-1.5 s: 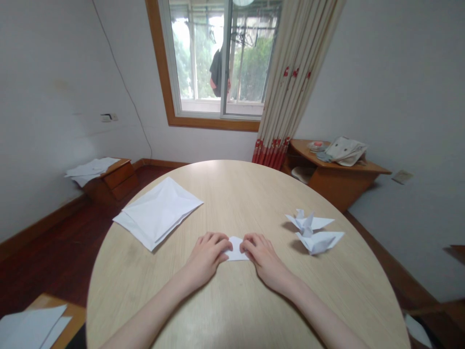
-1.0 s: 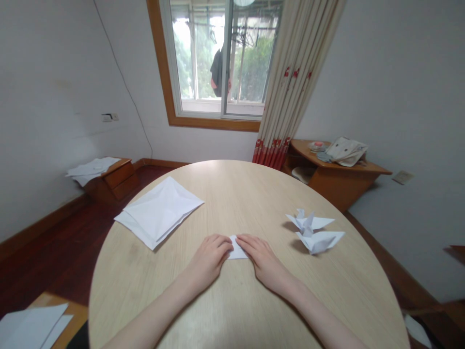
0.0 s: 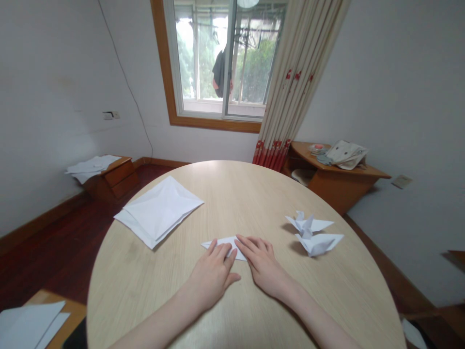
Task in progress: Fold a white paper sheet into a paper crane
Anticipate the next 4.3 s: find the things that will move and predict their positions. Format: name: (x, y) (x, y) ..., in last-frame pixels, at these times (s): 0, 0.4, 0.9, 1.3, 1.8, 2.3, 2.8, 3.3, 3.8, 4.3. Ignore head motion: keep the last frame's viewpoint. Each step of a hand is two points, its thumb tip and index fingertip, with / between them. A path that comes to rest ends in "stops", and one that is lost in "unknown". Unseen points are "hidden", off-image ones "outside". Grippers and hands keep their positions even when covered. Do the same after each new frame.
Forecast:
partly folded white paper crane: (234, 248) (234, 250) (235, 259) (234, 260) (232, 253) (234, 252) stops
left hand: (239, 276)/(239, 252) (238, 270)/(235, 251) (234, 260)/(231, 246) (236, 264)/(231, 244) (219, 253)/(229, 241) (226, 254)/(232, 254) (221, 254)/(234, 253) (224, 254)/(234, 257) (225, 258)/(234, 253) (230, 257)/(236, 254)
right hand: (252, 258)/(231, 242) (245, 255)/(233, 246) (245, 258)/(232, 255) (245, 262)/(232, 260) (246, 263)/(233, 262) (246, 264)/(234, 269) (243, 265)/(236, 266) (245, 262)/(237, 267) (243, 259)/(240, 263) (243, 254)/(240, 259)

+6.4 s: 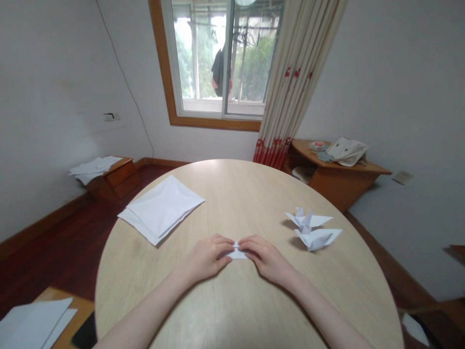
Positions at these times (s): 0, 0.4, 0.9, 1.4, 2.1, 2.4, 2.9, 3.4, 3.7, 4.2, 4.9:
left hand: (230, 259)/(237, 253) (235, 258)/(239, 260) (234, 257)/(238, 262) (233, 252)/(234, 258) (231, 254)/(231, 251) (234, 257)/(226, 249) (235, 259)/(225, 253) (231, 254)/(228, 254) (228, 253)/(232, 242) (235, 259)/(239, 254) (235, 260)/(236, 262)
right hand: (246, 252)/(237, 253) (243, 258)/(239, 259) (243, 255)/(237, 260) (243, 251)/(239, 258) (241, 249)/(238, 254) (244, 250)/(238, 251) (242, 252)/(239, 254) (242, 250)/(239, 254) (245, 251)/(238, 253) (244, 253)/(241, 260) (241, 261)/(241, 267)

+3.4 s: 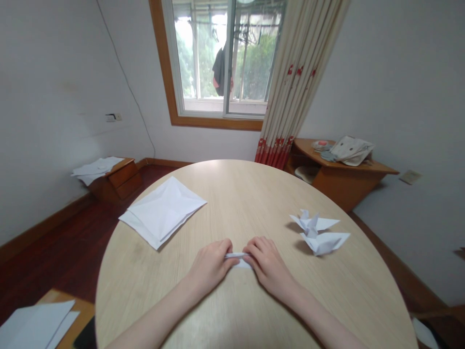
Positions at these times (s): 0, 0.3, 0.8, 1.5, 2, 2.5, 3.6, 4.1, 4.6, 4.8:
partly folded white paper crane: (239, 259) (236, 254) (240, 257) (241, 260) (239, 261) (238, 265) (239, 262) (236, 251) stops
left hand: (235, 258)/(231, 258) (231, 258)/(236, 246) (239, 264)/(243, 259) (238, 265)/(240, 267) (236, 269)/(240, 264) (237, 277)/(237, 261) (239, 266)/(237, 257) (229, 257)/(237, 246) (232, 257)/(234, 241) (232, 255)/(233, 240)
right hand: (245, 255)/(243, 258) (249, 255)/(242, 258) (248, 258)/(245, 265) (245, 266)/(245, 272) (245, 264)/(244, 269) (245, 259)/(244, 267) (247, 256)/(240, 259) (245, 257)/(233, 245) (255, 263)/(235, 243) (247, 262)/(235, 245)

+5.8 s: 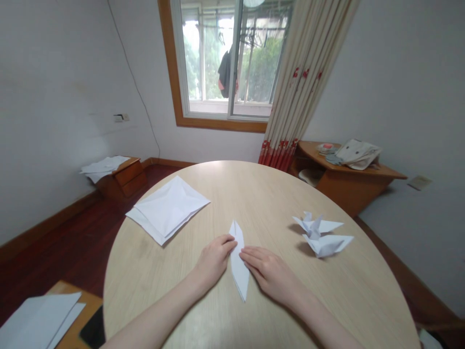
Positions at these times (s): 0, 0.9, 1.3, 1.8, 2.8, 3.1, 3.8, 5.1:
left hand: (229, 247)/(240, 245) (233, 259)/(240, 254) (237, 257)/(238, 259) (236, 255)/(236, 252) (235, 255)/(237, 248) (232, 255)/(236, 247) (235, 252)/(238, 252) (236, 251)/(241, 253)
right hand: (250, 262)/(236, 258) (250, 262)/(235, 258) (248, 257)/(239, 259) (247, 254)/(244, 257) (246, 253)/(236, 239) (245, 253)/(237, 241) (246, 252)/(236, 245) (246, 253)/(241, 250)

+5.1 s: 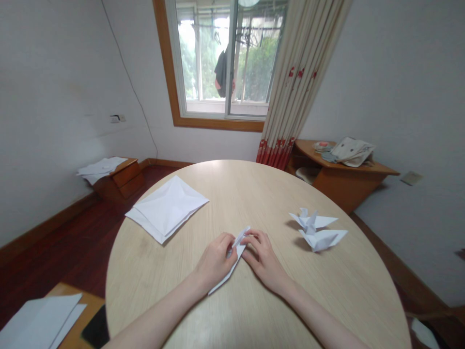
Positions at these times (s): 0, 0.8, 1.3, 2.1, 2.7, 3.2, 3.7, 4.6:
partly folded white paper crane: (235, 256) (237, 264) (239, 259) (240, 266) (240, 268) (240, 268) (240, 262) (242, 247)
left hand: (235, 248)/(240, 249) (242, 254)/(238, 255) (238, 249)/(234, 255) (235, 250)/(232, 255) (234, 254)/(239, 258) (228, 263)/(240, 258) (233, 264)/(240, 259) (237, 256)/(242, 244)
right hand: (244, 250)/(239, 246) (248, 245)/(246, 230) (248, 243)/(245, 237) (248, 246)/(243, 235) (249, 252)/(240, 256) (248, 258)/(235, 257) (246, 265)/(244, 261) (247, 255)/(243, 231)

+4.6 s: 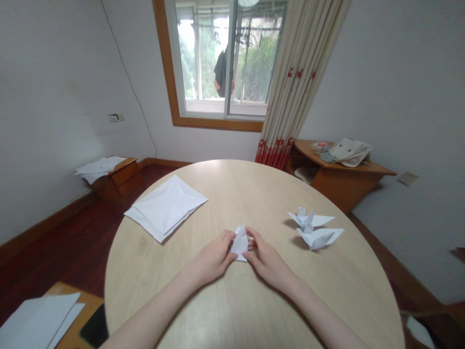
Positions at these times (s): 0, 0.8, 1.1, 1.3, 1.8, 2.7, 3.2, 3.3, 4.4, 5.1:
partly folded white paper crane: (240, 245) (239, 246) (239, 246) (239, 246) (239, 244) (239, 238) (240, 236) (240, 236) (243, 241) (246, 243)
left hand: (235, 254)/(240, 242) (235, 254)/(241, 243) (237, 257)/(242, 248) (237, 259)/(243, 247) (238, 254)/(241, 245) (231, 244)/(238, 231) (233, 244)/(234, 226) (233, 244)/(235, 237) (238, 249)/(236, 256) (238, 249)/(239, 254)
right hand: (246, 253)/(242, 230) (244, 252)/(234, 236) (244, 252)/(233, 239) (244, 251)/(233, 240) (247, 246)/(245, 243) (244, 244)/(247, 250) (247, 242)/(247, 246) (248, 242)/(246, 245) (247, 243)/(251, 257) (252, 238)/(254, 253)

